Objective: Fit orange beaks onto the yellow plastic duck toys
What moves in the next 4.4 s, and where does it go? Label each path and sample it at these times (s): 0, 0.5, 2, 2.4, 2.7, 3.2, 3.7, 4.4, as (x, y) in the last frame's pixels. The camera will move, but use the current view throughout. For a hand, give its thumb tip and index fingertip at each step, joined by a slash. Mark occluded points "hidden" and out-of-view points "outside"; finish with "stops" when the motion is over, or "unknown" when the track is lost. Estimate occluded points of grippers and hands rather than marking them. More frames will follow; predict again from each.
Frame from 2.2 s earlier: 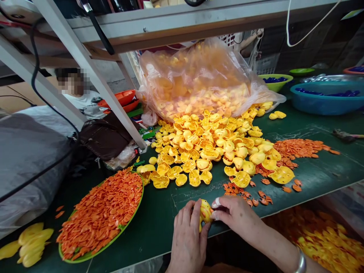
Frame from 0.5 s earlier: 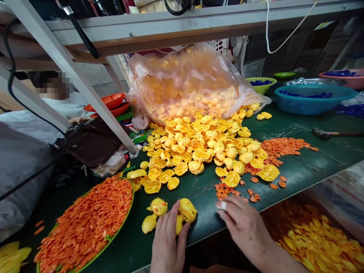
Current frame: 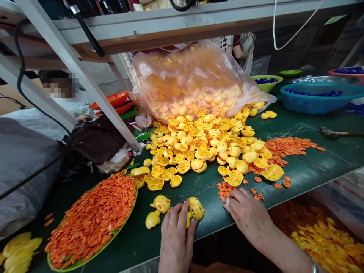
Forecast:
yellow plastic duck toy: (194, 211) (199, 212) (203, 214) (201, 210) (201, 210) (200, 211) (184, 206) (194, 209)
small orange beak piece: (224, 202) (214, 209) hidden hidden hidden hidden (185, 204) (195, 206)
left hand: (192, 222)/(188, 202) (197, 224)/(193, 204) (207, 232)/(202, 210) (205, 232)/(206, 220) (204, 231)/(203, 218) (203, 231)/(201, 217) (186, 225)/(180, 208) (197, 224)/(187, 199)
right hand: (229, 203)/(227, 207) (218, 206)/(214, 208) (216, 212)/(212, 212) (212, 215)/(210, 222) (211, 215)/(210, 218) (214, 215)/(213, 220) (261, 182)/(258, 180) (240, 190)/(236, 191)

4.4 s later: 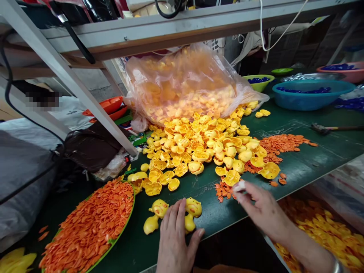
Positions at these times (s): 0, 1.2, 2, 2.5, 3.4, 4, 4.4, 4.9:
yellow plastic duck toy: (192, 212) (201, 215) (172, 224) (161, 219) (157, 222) stops
yellow plastic duck toy: (170, 181) (170, 181) (170, 183) (187, 200) (198, 212) (198, 213) (200, 217) (201, 223)
small orange beak piece: hidden hidden hidden hidden hidden (218, 223) (210, 209) hidden
left hand: (196, 227)/(185, 203) (203, 229)/(200, 204) (173, 235)/(168, 213) (171, 224)/(166, 206) (192, 229)/(192, 211) (198, 231)/(194, 210) (201, 231)/(194, 207) (206, 235)/(194, 209)
right hand: (237, 191)/(233, 192) (213, 214)/(211, 220) (181, 193)/(175, 194) (188, 220)/(194, 217) (222, 211)/(219, 216) (224, 223)/(217, 224) (212, 209)/(210, 210) (206, 215)/(205, 227)

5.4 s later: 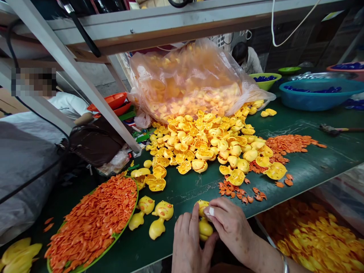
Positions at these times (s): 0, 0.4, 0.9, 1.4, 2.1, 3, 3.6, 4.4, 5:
yellow plastic duck toy: (204, 220) (204, 220) (204, 220) (201, 221) (194, 209) (194, 208) (192, 205) (206, 212) (207, 214)
left hand: (211, 231)/(199, 204) (209, 231)/(199, 205) (212, 231)/(199, 205) (209, 233)/(201, 211) (198, 220)/(188, 198) (198, 220)/(190, 199) (207, 224)/(210, 207) (204, 226)/(203, 204) (203, 229)/(205, 206)
right hand: (212, 211)/(206, 216) (212, 215)/(205, 219) (214, 216)/(208, 214) (210, 224)/(213, 235) (261, 176)/(260, 176) (245, 178)/(245, 179) (213, 215)/(211, 208) (215, 209)/(212, 213) (219, 211)/(220, 220)

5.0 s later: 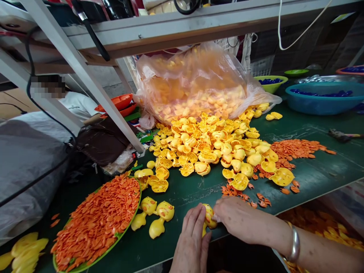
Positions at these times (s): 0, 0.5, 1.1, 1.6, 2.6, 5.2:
yellow plastic duck toy: (162, 218) (159, 217) (202, 217) (192, 214) (206, 220) hidden
yellow plastic duck toy: (209, 218) (201, 221) (211, 220) (203, 214) (209, 222) hidden
yellow plastic duck toy: (161, 180) (161, 180) (161, 180) (161, 180) (161, 180) (184, 216)
left hand: (205, 233)/(207, 209) (180, 232)/(176, 215) (202, 235)/(199, 221) (200, 229)/(190, 215) (154, 235)/(144, 221) (182, 220)/(175, 208)
right hand: (221, 216)/(222, 225) (214, 217)/(223, 229) (216, 227)/(225, 239) (196, 229)/(195, 206) (204, 231)/(200, 215) (317, 200)/(315, 201)

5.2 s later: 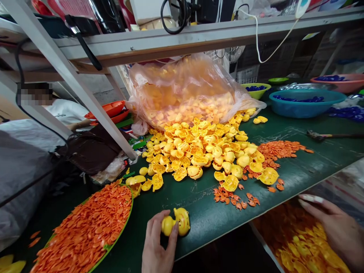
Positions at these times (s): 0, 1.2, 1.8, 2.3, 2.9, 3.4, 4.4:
yellow plastic duck toy: (177, 222) (193, 226) (191, 231) (190, 232) (189, 232) (190, 230) (179, 212)
small orange beak piece: hidden (216, 218) (203, 222) (194, 225) hidden hidden (180, 209)
left hand: (174, 226)/(168, 215) (202, 242)/(190, 227) (201, 246)/(194, 235) (201, 248)/(194, 234) (197, 247)/(191, 242) (196, 245)/(190, 241) (185, 225)/(176, 215)
right hand: (299, 196)/(298, 198) (218, 216)/(213, 217) (200, 224)/(197, 235) (202, 224)/(197, 230) (207, 231)/(206, 245) (202, 232)/(199, 238) (246, 177)/(245, 180)

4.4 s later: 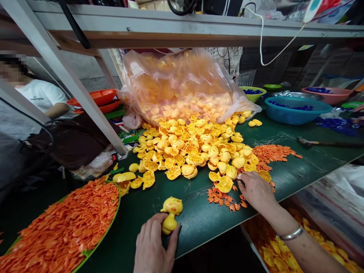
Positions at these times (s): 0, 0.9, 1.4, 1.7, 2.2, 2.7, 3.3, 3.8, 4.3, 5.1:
yellow plastic duck toy: (171, 213) (187, 222) (188, 223) (188, 224) (160, 221) (144, 223) stops
yellow plastic duck toy: (222, 182) (222, 182) (222, 182) (222, 182) (219, 180) (203, 217) (184, 224) (184, 224) (186, 220) (190, 223)
small orange beak piece: (172, 210) (192, 223) (191, 225) (191, 225) (164, 218) (147, 218) stops
left hand: (178, 227)/(168, 217) (190, 233)/(183, 209) (191, 234)/(185, 209) (191, 236)/(186, 209) (166, 228)/(155, 209) (193, 244)/(189, 218) (179, 236)/(178, 215) (179, 234)/(178, 214) (194, 229)/(197, 217) (189, 239)/(186, 220)
right hand: (241, 179)/(240, 182) (200, 215)/(198, 222) (201, 219)/(204, 228) (202, 218)/(201, 229) (218, 200)/(217, 199) (212, 214)/(212, 219) (217, 198)/(216, 200) (221, 194)/(219, 199) (200, 211)/(201, 213) (201, 217)/(200, 216)

